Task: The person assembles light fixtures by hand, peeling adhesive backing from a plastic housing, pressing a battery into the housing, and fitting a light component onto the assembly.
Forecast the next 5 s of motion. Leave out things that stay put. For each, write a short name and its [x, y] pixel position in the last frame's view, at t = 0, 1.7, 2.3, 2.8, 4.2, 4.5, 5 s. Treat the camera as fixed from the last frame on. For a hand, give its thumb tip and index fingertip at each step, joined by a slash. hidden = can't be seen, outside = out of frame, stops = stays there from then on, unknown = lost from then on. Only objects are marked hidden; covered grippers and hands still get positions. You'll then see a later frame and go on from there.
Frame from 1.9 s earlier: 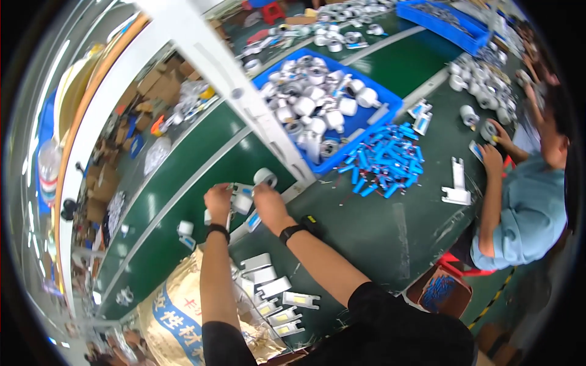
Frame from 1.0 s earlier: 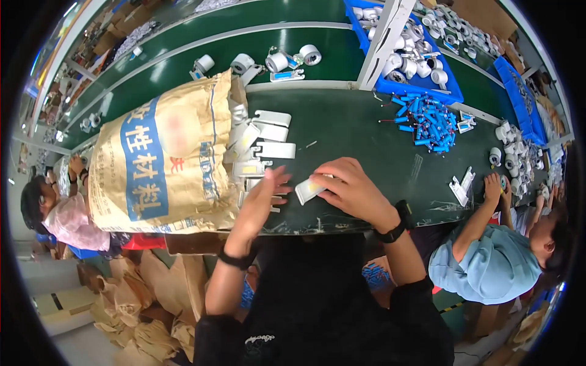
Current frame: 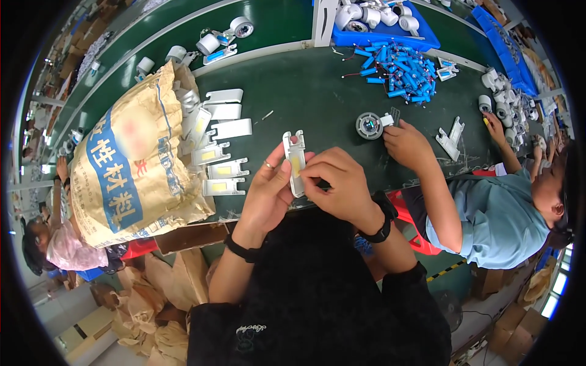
white plastic housing: [296, 163] [423, 137] stops
white plastic housing: [231, 129] [237, 128] [259, 136] [283, 164] [363, 123] [395, 135] [410, 140]
round light wired to battery housing: [370, 125] [370, 125] [370, 125] [370, 125] [328, 90] [301, 80] [301, 80]
left hand: [287, 160]/[294, 139] [246, 133]/[249, 113] [245, 160]/[220, 129] [272, 167]/[281, 143] [354, 120]/[354, 114] [393, 136]/[387, 126] [228, 113]/[227, 95]
right hand: [310, 180]/[307, 173] [354, 175]/[356, 190] [274, 163]/[275, 146] [306, 188]/[294, 178] [419, 209]/[422, 207] [412, 207]/[413, 202] [367, 176]/[358, 171]

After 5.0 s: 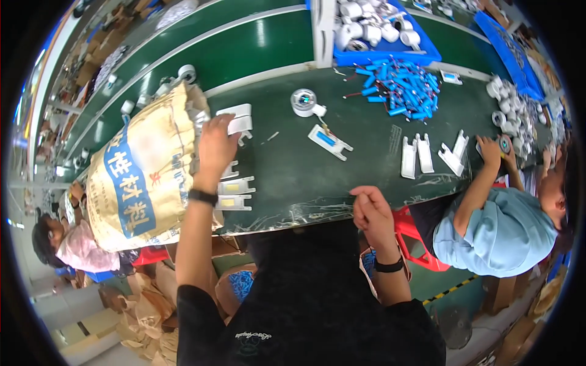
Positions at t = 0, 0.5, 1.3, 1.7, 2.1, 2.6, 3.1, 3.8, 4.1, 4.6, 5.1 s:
white plastic housing: [237, 125] [230, 134] [259, 174] [269, 180] [292, 191] [387, 153] [392, 152] [409, 153] stops
white plastic housing: [234, 112] [234, 112] [234, 112] [234, 112] [234, 112] [234, 112] [234, 112] [234, 112] [239, 117] [252, 172] [269, 180]
left hand: [235, 134]/[233, 117] [233, 135]/[233, 125] [248, 178]/[255, 151] [263, 186]/[268, 158] [288, 194]/[295, 172] [388, 167]/[384, 146] [397, 170]/[386, 148] [226, 156]/[223, 143] [235, 125]/[244, 111] [232, 165]/[246, 144] [258, 175]/[266, 151]
right hand: [364, 194]/[356, 190] [285, 170]/[286, 157] [284, 196]/[272, 189] [282, 200]/[273, 196] [318, 180]/[318, 177] [401, 224]/[402, 221] [406, 225]/[408, 223] [358, 193]/[358, 204] [330, 179]/[324, 201] [277, 188]/[268, 176] [281, 196]/[274, 188]

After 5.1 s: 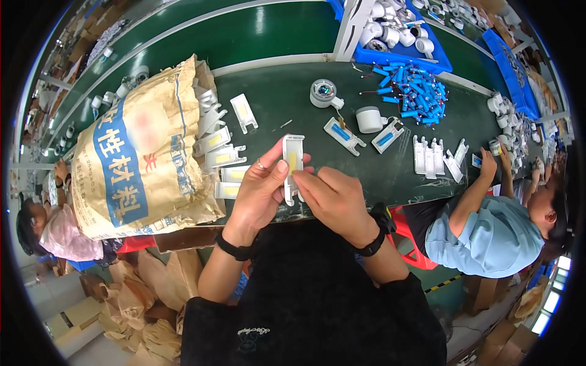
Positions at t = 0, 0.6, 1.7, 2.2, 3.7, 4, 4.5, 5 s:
white plastic housing: [293, 168] [350, 188] [407, 157] [407, 157] hidden hidden hidden hidden
white plastic housing: [244, 113] [244, 113] [246, 111] [257, 134] [278, 206] [284, 206] [317, 207] [375, 188]
left hand: [283, 162]/[289, 137] [341, 173]/[345, 177] [245, 110]/[241, 90] [265, 124]/[277, 116] [256, 184]/[279, 167] [263, 184]/[290, 174] [300, 179]/[324, 179] [369, 159]/[381, 163]
right hand: [304, 186]/[300, 177] [380, 189]/[382, 185] [340, 208]/[341, 206] [354, 178]/[347, 177] [291, 224]/[282, 219] [295, 221]/[289, 219] [322, 225]/[318, 219] [404, 202]/[405, 199]

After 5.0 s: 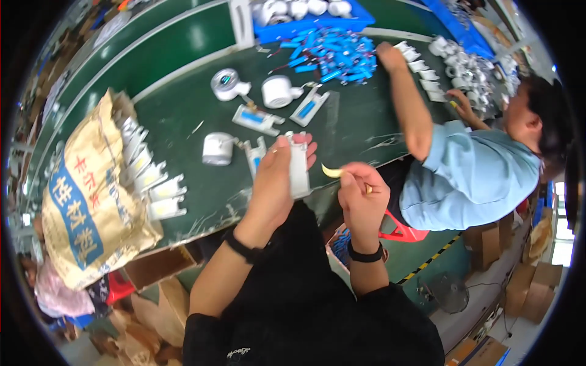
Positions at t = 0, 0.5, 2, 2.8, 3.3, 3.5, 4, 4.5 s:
white plastic housing: [298, 166] [384, 120] stops
white plastic housing: [167, 209] [167, 209] [209, 218] [201, 203] [244, 202] [343, 148] [399, 124] [399, 124]
left hand: [282, 136]/[304, 137] [354, 97]/[351, 87] [178, 206]/[213, 192] [191, 206]/[202, 181] [237, 202]/[240, 179] [340, 145]/[334, 133] [252, 153]/[250, 134] [152, 163]/[148, 141]
right hand: [342, 173]/[341, 169] [373, 213]/[382, 208] [217, 205]/[221, 200] [224, 222]/[209, 221] [274, 181]/[272, 174] [355, 196]/[354, 195] [357, 213]/[362, 211] [264, 227]/[263, 223]

